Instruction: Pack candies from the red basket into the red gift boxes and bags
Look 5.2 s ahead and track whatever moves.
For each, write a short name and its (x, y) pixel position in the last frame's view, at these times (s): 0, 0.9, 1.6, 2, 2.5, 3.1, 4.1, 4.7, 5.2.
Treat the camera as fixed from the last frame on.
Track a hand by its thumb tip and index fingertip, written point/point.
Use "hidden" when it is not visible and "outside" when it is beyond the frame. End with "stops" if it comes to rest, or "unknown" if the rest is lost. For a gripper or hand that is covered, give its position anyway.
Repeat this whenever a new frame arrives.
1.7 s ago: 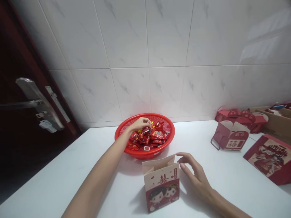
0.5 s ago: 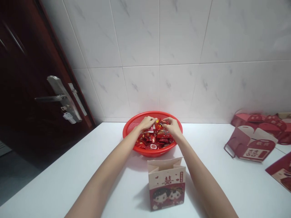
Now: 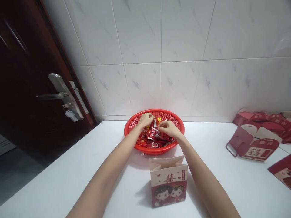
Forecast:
bunch of red candy packets: hidden hidden (157, 116) (162, 118) (162, 117) (163, 118) (161, 113) (163, 112) (168, 114)
left hand: (153, 117)/(154, 120) (152, 124)/(155, 122) (158, 113)/(156, 115) (164, 114)/(161, 118) (164, 112)/(160, 118) (165, 114)/(158, 118) (161, 108)/(157, 114) (163, 116)/(161, 116) (160, 121)/(162, 119)
right hand: (159, 129)/(158, 128) (169, 119)/(169, 115) (168, 118)/(169, 115) (164, 117)/(165, 118) (165, 116)/(167, 116) (168, 114)/(170, 117) (164, 117)/(169, 117) (167, 116)/(171, 116) (168, 114)/(172, 115)

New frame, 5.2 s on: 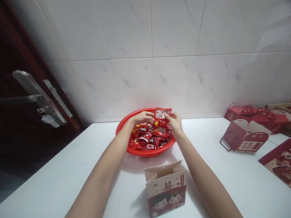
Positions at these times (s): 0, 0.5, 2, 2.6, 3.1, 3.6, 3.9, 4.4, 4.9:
bunch of red candy packets: (163, 113) (166, 113) (165, 113) (165, 113) (164, 114) (162, 116) (165, 115) (166, 121) (166, 119)

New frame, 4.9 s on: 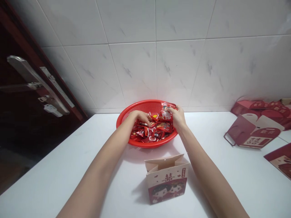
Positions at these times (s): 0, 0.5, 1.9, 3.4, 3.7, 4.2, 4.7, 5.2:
left hand: (149, 127)/(152, 122) (152, 118)/(153, 119) (150, 111)/(151, 103) (145, 134)/(144, 129) (150, 133)/(149, 132) (153, 132)/(153, 128) (153, 114)/(155, 112) (150, 106)/(152, 103)

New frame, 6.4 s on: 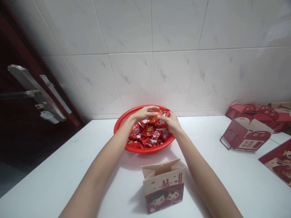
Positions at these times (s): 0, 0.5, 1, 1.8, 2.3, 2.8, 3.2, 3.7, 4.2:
bunch of red candy packets: (164, 115) (170, 113) (170, 113) (169, 113) (167, 113) (166, 112) (167, 111) (169, 107) (171, 123)
red and white candy packets: hidden hidden (154, 122) (156, 108) (154, 107) (155, 110) (155, 108) (151, 104) (139, 119)
left hand: (159, 115)/(160, 111) (160, 131)/(162, 128) (155, 119)/(153, 120) (159, 108)/(158, 107) (159, 109)/(156, 106) (163, 114)/(161, 113) (161, 111)/(158, 112) (160, 107)/(158, 108) (166, 132)/(162, 120)
right hand: (156, 115)/(160, 110) (163, 111)/(169, 109) (163, 111)/(167, 110) (162, 111)/(165, 109) (159, 113)/(162, 109) (157, 115)/(160, 111) (158, 113)/(160, 109) (156, 110)/(160, 107) (149, 140)/(154, 116)

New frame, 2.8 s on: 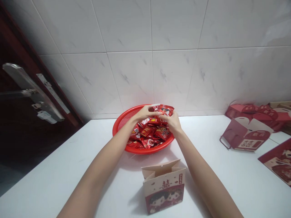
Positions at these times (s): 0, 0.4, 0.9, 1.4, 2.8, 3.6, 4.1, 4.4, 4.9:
red and cream gift box with cartoon couple: (164, 187) (164, 187) (164, 187) (164, 187) (164, 187) (164, 204) (160, 212) (159, 210) (157, 213)
bunch of red candy packets: (166, 112) (167, 111) (169, 107) (171, 123) (176, 164) (169, 169) (151, 199) (155, 193) (154, 196)
red and white candy packets: (155, 110) (155, 108) (150, 104) (139, 120) (161, 206) outside outside outside outside
left hand: (163, 114)/(161, 113) (161, 111)/(157, 111) (160, 107)/(158, 108) (166, 133)/(162, 120) (167, 206)/(168, 206) outside outside outside outside
right hand: (157, 115)/(160, 110) (157, 113)/(160, 109) (156, 110)/(160, 107) (149, 142)/(154, 116) (175, 167)/(166, 153) (173, 173)/(160, 157) (164, 200)/(151, 187) (163, 195)/(157, 183) (167, 189)/(167, 192)

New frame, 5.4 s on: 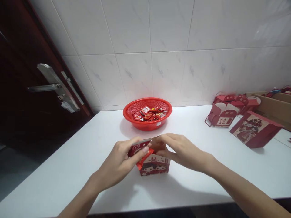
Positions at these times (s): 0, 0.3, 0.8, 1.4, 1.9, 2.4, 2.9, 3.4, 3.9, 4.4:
red and cream gift box with cartoon couple: (154, 160) (156, 160) (157, 160) (160, 156) (160, 155) (162, 144) (166, 137) (167, 142) stops
red and white candy packets: (140, 149) (149, 149) (154, 155) (160, 165) hidden hidden hidden hidden hidden hidden
left hand: (147, 147)/(147, 154) (154, 149)/(155, 153) (152, 156)/(152, 166) (157, 169)/(164, 178) (159, 165)/(170, 172) (160, 139)/(167, 132) (159, 132)/(156, 114) (160, 129)/(160, 119) (160, 129)/(159, 121) (163, 129)/(160, 120)
right hand: (159, 152)/(157, 148) (158, 172)/(155, 148) (162, 171)/(161, 156) (164, 167)/(166, 158) (166, 166)/(166, 153) (171, 139)/(168, 132) (173, 133)/(176, 119) (173, 130)/(170, 128) (174, 130)/(173, 123) (173, 132)/(172, 127)

